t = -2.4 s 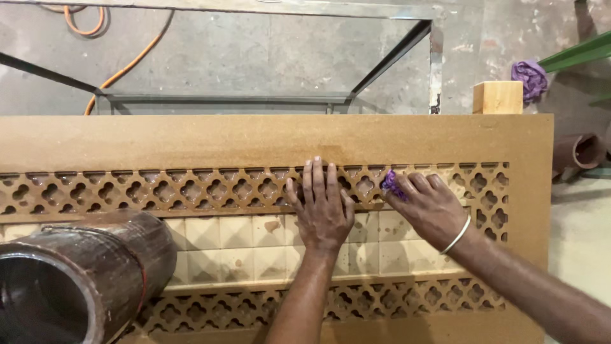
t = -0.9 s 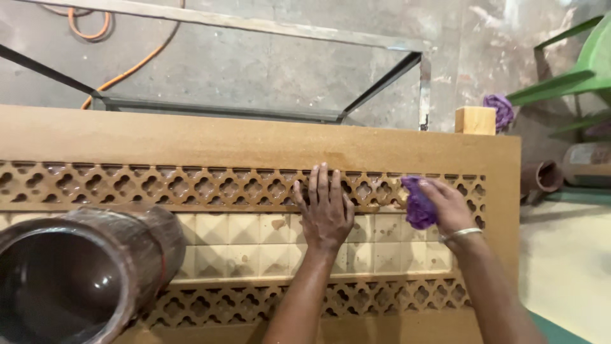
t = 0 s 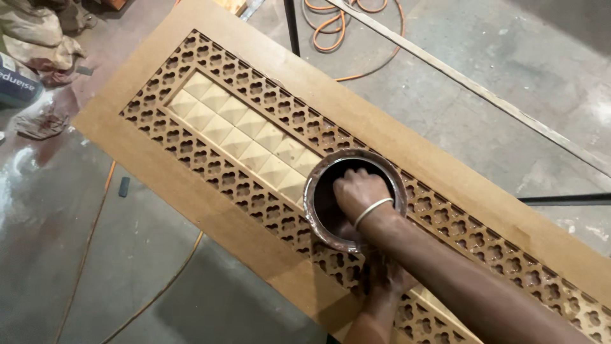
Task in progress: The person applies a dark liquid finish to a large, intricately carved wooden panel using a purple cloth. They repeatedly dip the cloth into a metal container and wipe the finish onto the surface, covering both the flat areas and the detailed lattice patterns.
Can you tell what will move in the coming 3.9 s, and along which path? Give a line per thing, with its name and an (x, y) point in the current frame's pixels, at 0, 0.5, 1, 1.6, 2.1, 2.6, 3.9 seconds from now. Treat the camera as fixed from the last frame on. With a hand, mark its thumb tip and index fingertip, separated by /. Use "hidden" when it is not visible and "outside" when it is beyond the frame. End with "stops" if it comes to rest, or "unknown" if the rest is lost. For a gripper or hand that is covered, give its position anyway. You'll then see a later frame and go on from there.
purple cloth: (474, 255) (390, 216) (402, 241) (567, 293) (562, 288) (569, 303) (575, 302)
left hand: (412, 248)/(402, 217) (407, 247)/(395, 222) (402, 274)/(398, 253) (523, 260)/(528, 238) (520, 259)/(523, 230) stops
right hand: (348, 220)/(351, 191) (392, 197)/(373, 186) (428, 241)/(402, 218) (566, 306)/(570, 291) (562, 306)/(546, 281) (569, 309)/(561, 302) (577, 316)/(570, 298)

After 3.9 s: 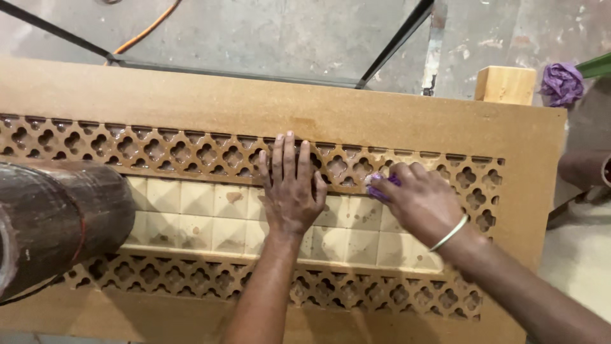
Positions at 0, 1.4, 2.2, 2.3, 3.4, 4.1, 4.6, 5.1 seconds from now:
purple cloth: (379, 185) (409, 184) (394, 177) (392, 178) (418, 154) (385, 157) (395, 155) (418, 154)
left hand: (314, 172)/(301, 140) (367, 173)/(356, 144) (367, 172)/(357, 143) (367, 171)/(357, 143) (365, 171)/(354, 144) stops
right hand: (382, 200)/(376, 183) (408, 197)/(408, 185) (403, 192)/(399, 171) (399, 185)/(400, 167) (416, 159)/(416, 149) (379, 157)/(384, 150) (385, 158)/(393, 151) (414, 159)/(419, 146)

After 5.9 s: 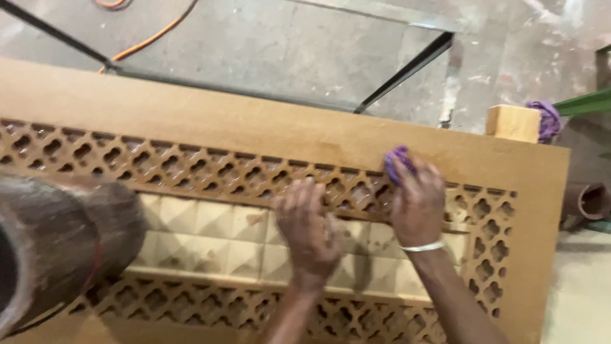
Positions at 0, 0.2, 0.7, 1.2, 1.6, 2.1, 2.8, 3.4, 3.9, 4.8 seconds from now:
purple cloth: (398, 163) (253, 148) (383, 187) (125, 157) (389, 211) (168, 203) outside (26, 254) (141, 247) (429, 200)
left hand: (329, 216)/(316, 187) (216, 212)/(198, 188) (190, 213)/(169, 184) (159, 224)/(139, 198) (163, 229)/(140, 200) (171, 234)/(147, 208) (183, 235)/(167, 212) (162, 247)/(102, 248) (229, 298)/(220, 281) (394, 196)/(387, 167)
right hand: (405, 188)/(397, 156) (271, 178)/(244, 148) (391, 211)/(387, 180) (128, 184)/(119, 160) (393, 228)/(387, 207) (179, 217)/(171, 182) outside/(1, 236) (4, 240)/(7, 225) (164, 228)/(138, 217) (438, 221)/(430, 192)

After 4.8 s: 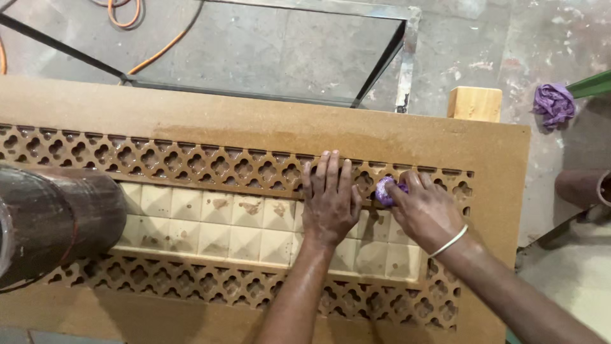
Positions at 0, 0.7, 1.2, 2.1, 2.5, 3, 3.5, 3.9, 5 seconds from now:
purple cloth: (388, 190) (404, 181) (382, 177) (386, 166) (410, 168) (404, 171) (413, 168) (418, 191) (423, 181)
right hand: (395, 209)/(388, 182) (412, 198)/(399, 177) (389, 192)/(378, 166) (382, 178)/(379, 165) (406, 179)/(406, 165) (395, 172)/(400, 166) (407, 184)/(402, 170) (415, 206)/(414, 191) (435, 197)/(421, 182)

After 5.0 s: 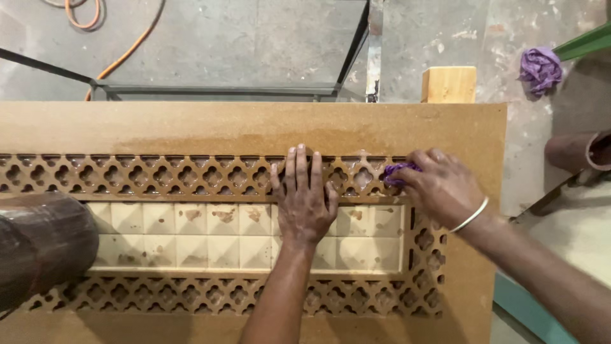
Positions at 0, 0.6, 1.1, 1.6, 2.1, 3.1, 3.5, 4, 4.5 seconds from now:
purple cloth: (398, 174) (392, 177) (413, 176) (378, 195) (376, 203) (369, 202) (405, 198) (404, 199) (410, 194)
right hand: (411, 190)/(397, 175) (390, 189)/(397, 158) (407, 177)/(411, 171) (375, 199)/(383, 180) (370, 199)/(378, 191) (386, 211)/(368, 195) (398, 212)/(405, 198) (404, 202)/(411, 193) (420, 214)/(419, 185)

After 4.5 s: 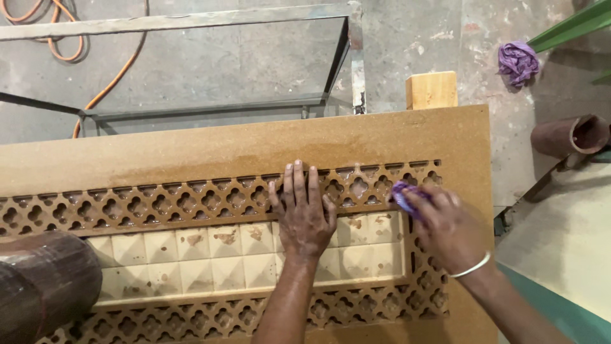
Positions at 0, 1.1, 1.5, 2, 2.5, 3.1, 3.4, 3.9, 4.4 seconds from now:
purple cloth: (407, 197) (363, 167) (273, 163) (202, 147) (443, 114) (219, 116) (473, 94) (456, 319) (459, 120)
left hand: (325, 196)/(311, 167) (203, 214)/(186, 186) (198, 210)/(182, 181) (185, 203)/(158, 182) (195, 204)/(172, 177) (189, 202)/(161, 174) (188, 202)/(167, 174) (214, 219)/(197, 192) (350, 263)/(332, 231)
right hand: (418, 215)/(414, 187) (371, 186)/(367, 162) (301, 175)/(266, 155) (221, 169)/(189, 142) (448, 128)/(447, 111) (235, 142)/(205, 119) (482, 110)/(477, 86) outside/(451, 323) (482, 136)/(457, 123)

